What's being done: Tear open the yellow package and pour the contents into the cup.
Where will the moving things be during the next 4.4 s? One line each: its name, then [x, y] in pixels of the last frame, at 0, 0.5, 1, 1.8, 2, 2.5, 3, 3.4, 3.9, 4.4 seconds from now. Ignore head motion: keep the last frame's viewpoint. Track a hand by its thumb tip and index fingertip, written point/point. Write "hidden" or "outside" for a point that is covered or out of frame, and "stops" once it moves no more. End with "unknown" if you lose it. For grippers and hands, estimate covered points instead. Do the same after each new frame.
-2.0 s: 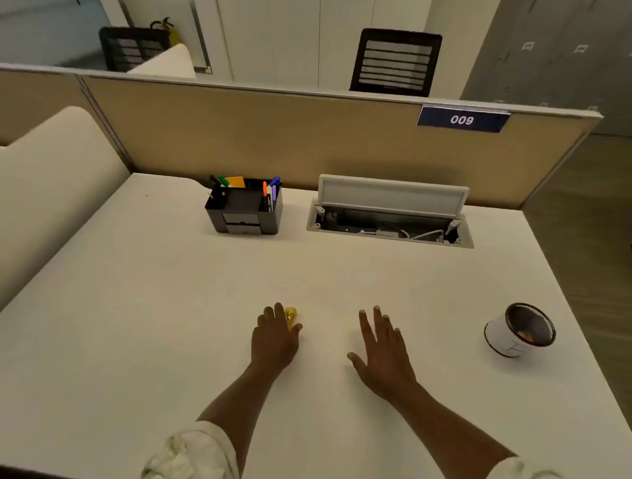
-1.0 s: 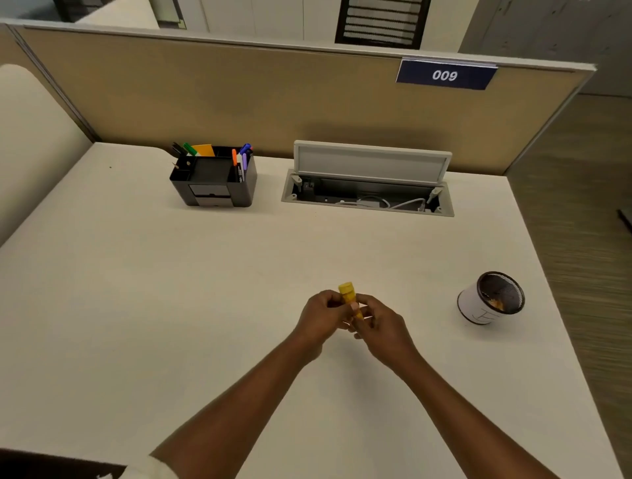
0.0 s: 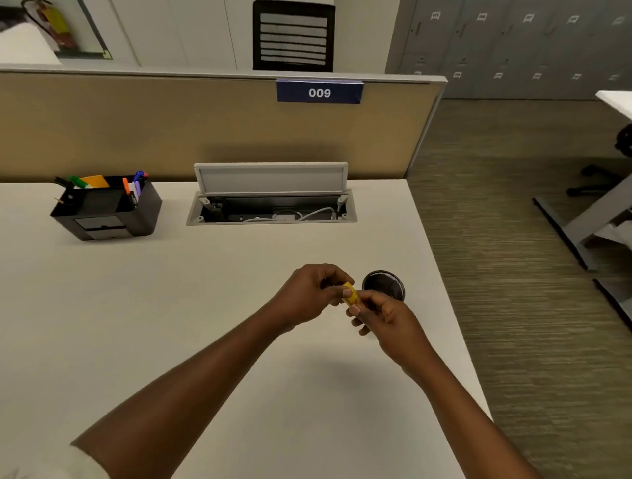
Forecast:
small translucent yellow tube: [352, 295] [379, 282] [397, 275] [400, 269] [391, 275] [392, 270] [401, 285] [405, 282] [406, 287] [402, 283]
small yellow cap: hidden hidden hidden hidden hidden hidden [392, 257] [385, 267] [377, 279] [373, 282]
left hand: [348, 288]/[352, 284] [378, 279]/[376, 274] [385, 254]/[394, 256] [391, 253]/[404, 265] [390, 255]/[401, 272] [387, 250]/[401, 263] [389, 248]/[395, 260] [393, 254]/[395, 259] [379, 281]/[382, 273] [375, 285]/[378, 275]
right hand: [354, 305]/[348, 295] [382, 291]/[377, 278] [403, 264]/[382, 274] [399, 267]/[389, 270] [396, 265]/[376, 273] [398, 268]/[378, 274] [405, 282]/[389, 288] [413, 284]/[400, 283] [408, 291]/[403, 282] [408, 287]/[404, 272]

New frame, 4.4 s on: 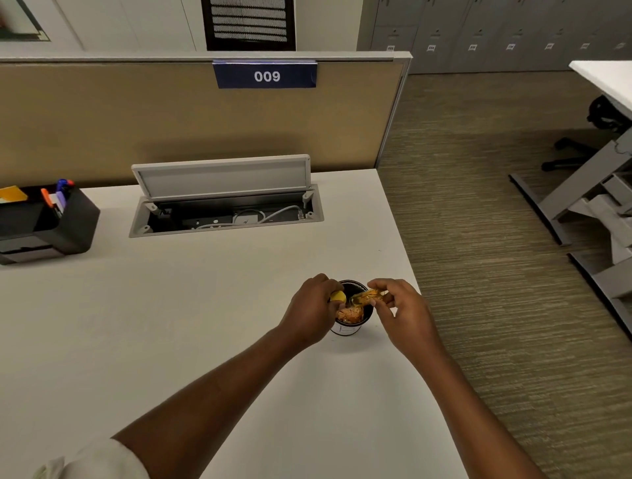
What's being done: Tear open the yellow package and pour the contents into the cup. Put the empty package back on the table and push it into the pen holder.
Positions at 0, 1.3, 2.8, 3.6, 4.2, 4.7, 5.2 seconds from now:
small translucent yellow tube: [368, 296] [363, 289] [308, 302] [274, 333] [315, 339] [327, 334] [268, 325]
small yellow cap: [338, 296] [335, 297] [289, 297] [254, 315] hidden hidden hidden
left hand: [340, 299]/[342, 288] [337, 300]/[338, 289] [280, 284]/[292, 298] [244, 316]/[260, 304] [296, 331]/[306, 310] [297, 323]/[315, 319] [267, 330]/[275, 333]
right hand: [376, 300]/[370, 284] [373, 287]/[370, 269] [324, 317]/[329, 297] [295, 346]/[288, 349] [314, 358]/[308, 351] [330, 350]/[319, 348] [282, 335]/[257, 353]

